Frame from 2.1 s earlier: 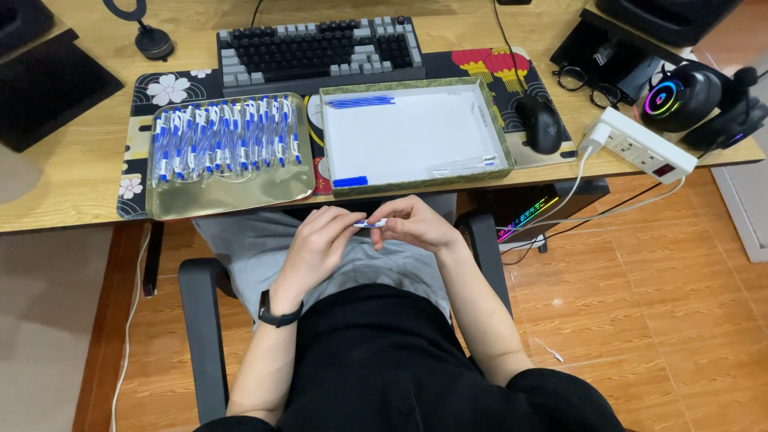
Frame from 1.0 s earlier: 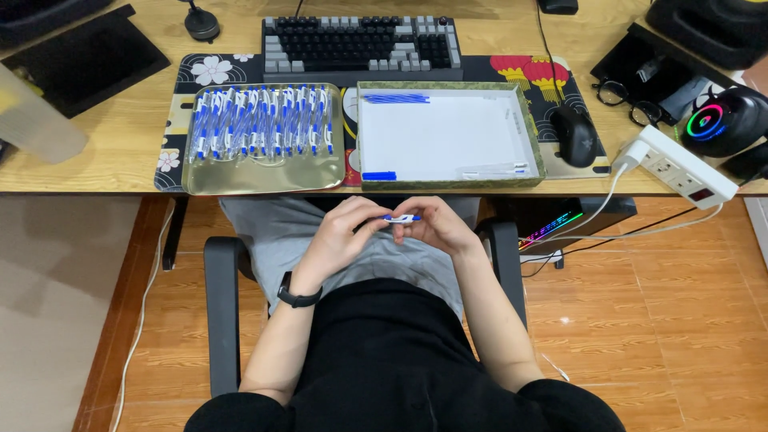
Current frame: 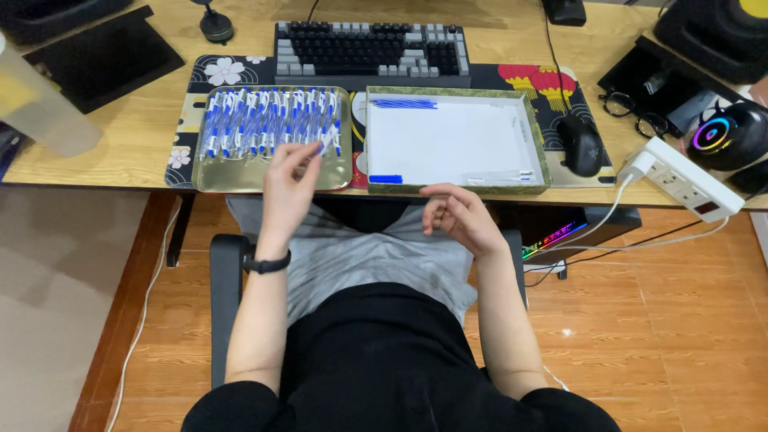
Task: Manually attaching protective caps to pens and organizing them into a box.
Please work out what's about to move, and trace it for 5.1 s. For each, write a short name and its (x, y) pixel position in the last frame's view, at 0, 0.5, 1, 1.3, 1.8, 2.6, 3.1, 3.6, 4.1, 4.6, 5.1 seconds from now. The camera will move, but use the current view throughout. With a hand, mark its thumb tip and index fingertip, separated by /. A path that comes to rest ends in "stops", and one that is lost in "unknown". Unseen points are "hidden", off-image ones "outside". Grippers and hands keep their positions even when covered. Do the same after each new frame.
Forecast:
blue and white pen: (320, 146) (307, 101) (311, 102) hidden hidden hidden hidden hidden hidden hidden hidden
clear pen barrel with white clip: hidden hidden hidden hidden hidden (515, 174) (503, 171) (439, 168) (411, 188) (421, 203) (403, 198)
left hand: (320, 159)/(322, 146) (303, 109)/(299, 98) (312, 105)/(306, 96) (351, 141)/(354, 132) (404, 192)/(401, 171) (406, 187)/(407, 163) (408, 188)/(410, 161) (431, 171)/(435, 155) (397, 199)/(407, 187) (404, 212)/(413, 203) (399, 212)/(406, 192)
right hand: (450, 198)/(423, 190) (436, 203)/(416, 200) (447, 175)/(434, 172) (425, 168)/(423, 159) (401, 177)/(400, 169) (502, 176)/(499, 169) (498, 168)/(496, 163) (441, 166)/(434, 161) (500, 123)/(505, 114) (506, 126)/(506, 125) (504, 126)/(503, 123)

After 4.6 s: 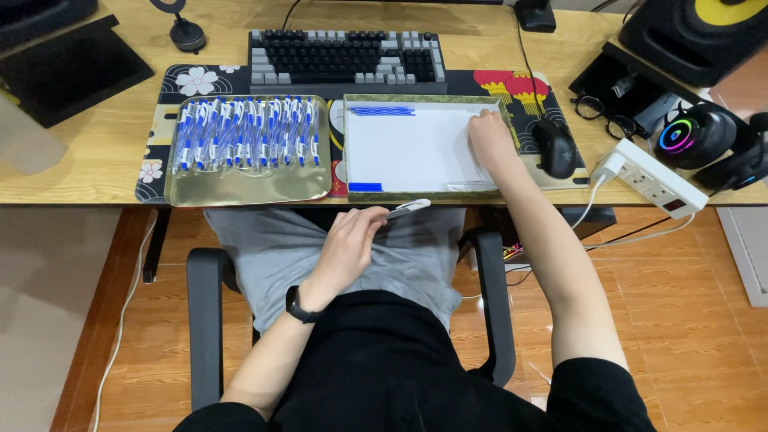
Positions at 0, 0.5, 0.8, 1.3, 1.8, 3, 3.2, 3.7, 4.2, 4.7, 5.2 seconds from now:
clear pen barrel with white clip: (396, 212) (378, 208) (373, 207) (369, 201) (368, 202) (363, 205) (364, 206) (322, 188) (319, 192) stops
thin blue ink refill: hidden hidden hidden hidden hidden hidden (379, 112) (377, 134) (376, 160) (371, 163) hidden
left hand: (379, 223)/(387, 213) (374, 222)/(380, 203) (371, 213)/(374, 200) (364, 208)/(368, 197) (362, 211)/(368, 199) (361, 212)/(369, 200) (362, 213)/(369, 202) (327, 194)/(327, 183) (323, 195)/(322, 187) (330, 196)/(327, 188) (332, 195)/(326, 187)
right hand: (480, 132)/(480, 131) (478, 131)/(477, 129) (450, 136)/(444, 121) (394, 183)/(401, 143) (391, 181)/(397, 147) (406, 118)/(406, 114) (405, 119)/(404, 113) (402, 134)/(394, 133) (402, 151)/(395, 148) (396, 162)/(382, 126) (467, 185)/(469, 180)

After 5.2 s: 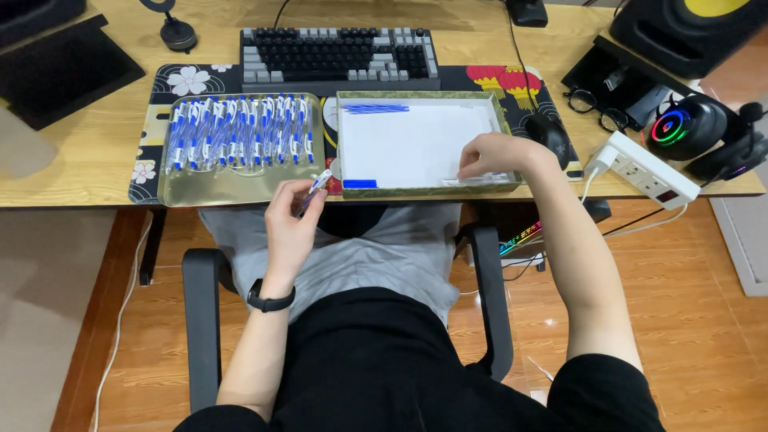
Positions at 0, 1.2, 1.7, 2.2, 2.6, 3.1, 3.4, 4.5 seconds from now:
clear pen barrel with white clip: (312, 192) (327, 197) (322, 197) (318, 201) (316, 205) (327, 207) (337, 216) (355, 215)
blue pen cap: (359, 181) (360, 181) (367, 168) (369, 156) (347, 171) (349, 184) (363, 200) (375, 213)
left hand: (324, 192)/(318, 185) (337, 200)/(331, 193) (335, 202)/(333, 182) (329, 198)/(332, 175) (331, 200)/(331, 183) (340, 204)/(342, 190) (354, 212)/(355, 200) (348, 218)/(356, 209)
right hand: (459, 180)/(461, 175) (360, 178)/(360, 177) (370, 167)/(374, 166) (370, 159)/(365, 145) (354, 166)/(350, 158) (354, 184)/(352, 173) (369, 198)/(366, 187) (379, 213)/(372, 206)

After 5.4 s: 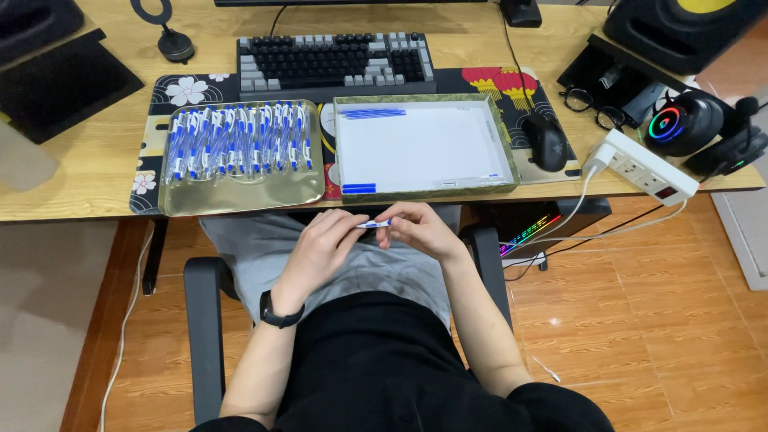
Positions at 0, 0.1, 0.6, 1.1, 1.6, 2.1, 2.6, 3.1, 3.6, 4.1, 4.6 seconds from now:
clear pen barrel with white clip: (366, 226) (366, 225) (374, 225) (371, 224) (375, 220) (361, 212) (259, 138) (252, 119) hidden hidden hidden
clear pen barrel with white clip: hidden hidden hidden hidden hidden hidden hidden hidden (474, 176) (473, 178) (463, 158)
left hand: (363, 229)/(367, 221) (364, 230)/(368, 218) (369, 228)/(375, 219) (365, 226)/(369, 217) (365, 225)/(375, 213) (355, 219)/(366, 198) (263, 152)/(254, 137) (256, 121)/(241, 106) (291, 169)/(296, 161) (311, 183)/(318, 174) (322, 185)/(329, 176)
right hand: (391, 221)/(377, 221) (389, 219)/(376, 219) (398, 212)/(375, 219) (396, 208)/(372, 218) (396, 200)/(376, 212) (404, 192)/(376, 195) (400, 194)/(380, 198) (406, 191)/(389, 198) (445, 171)/(449, 166) (460, 184)/(460, 179) (454, 155)/(450, 146)

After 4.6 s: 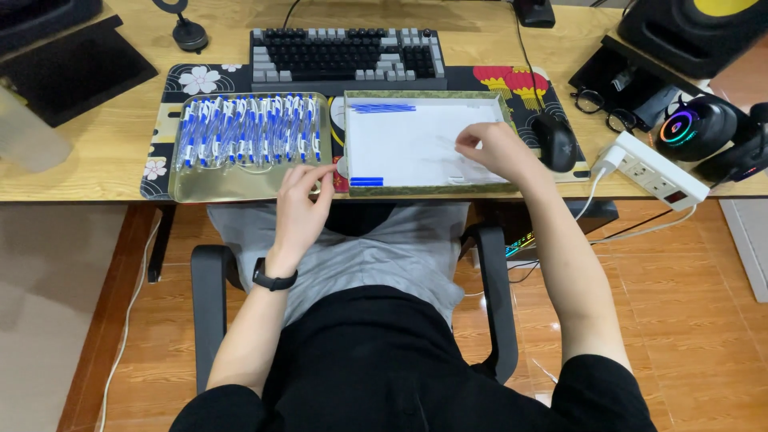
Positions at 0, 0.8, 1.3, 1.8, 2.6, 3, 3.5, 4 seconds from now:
clear pen barrel with white clip: (470, 156) (331, 197) (332, 212) (340, 199) (363, 216) (360, 214) stops
left hand: (328, 177)/(336, 168) (321, 189)/(322, 178) (335, 197)/(344, 193) (343, 197)/(353, 187) (372, 218)/(379, 205) (368, 215)/(375, 201) stops
right hand: (461, 152)/(458, 143) (466, 106)/(462, 98) (470, 118)/(468, 115) (463, 141)/(458, 137) (388, 202)/(380, 193) stops

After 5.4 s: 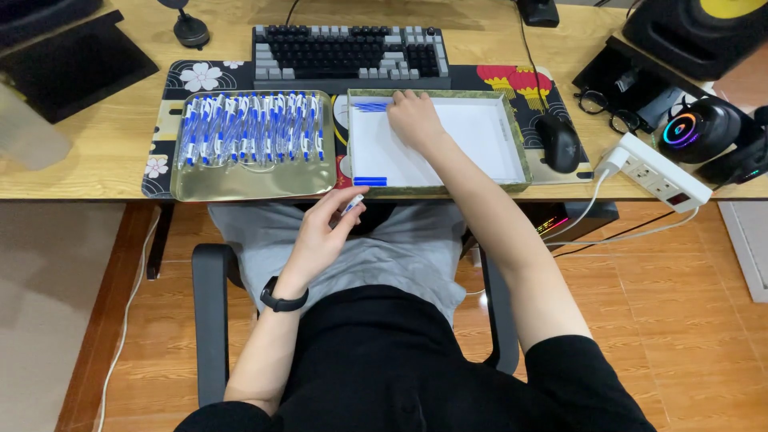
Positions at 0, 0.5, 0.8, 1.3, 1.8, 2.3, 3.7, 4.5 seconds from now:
clear pen barrel with white clip: (348, 208) (350, 211) (346, 209) (311, 203) (323, 207) (329, 206) (325, 199) (331, 202)
thin blue ink refill: hidden hidden (381, 105) (382, 161) (381, 186) (372, 188) hidden hidden
blue pen cap: (370, 179) (370, 179) (370, 179) (370, 179) (370, 179) (370, 179) (368, 176) (370, 154)
left hand: (360, 208)/(368, 191) (360, 210)/(368, 189) (357, 209)/(366, 189) (334, 194)/(338, 191) (346, 201)/(350, 197) (347, 205)/(350, 196) (344, 196)/(344, 178) (348, 199)/(350, 181)
right hand: (397, 116)/(395, 114) (398, 108)/(399, 109) (400, 104)/(401, 100) (393, 161)/(385, 157) (391, 185)/(385, 180) (385, 186)/(379, 182) (369, 186)/(366, 173) (373, 159)/(369, 153)

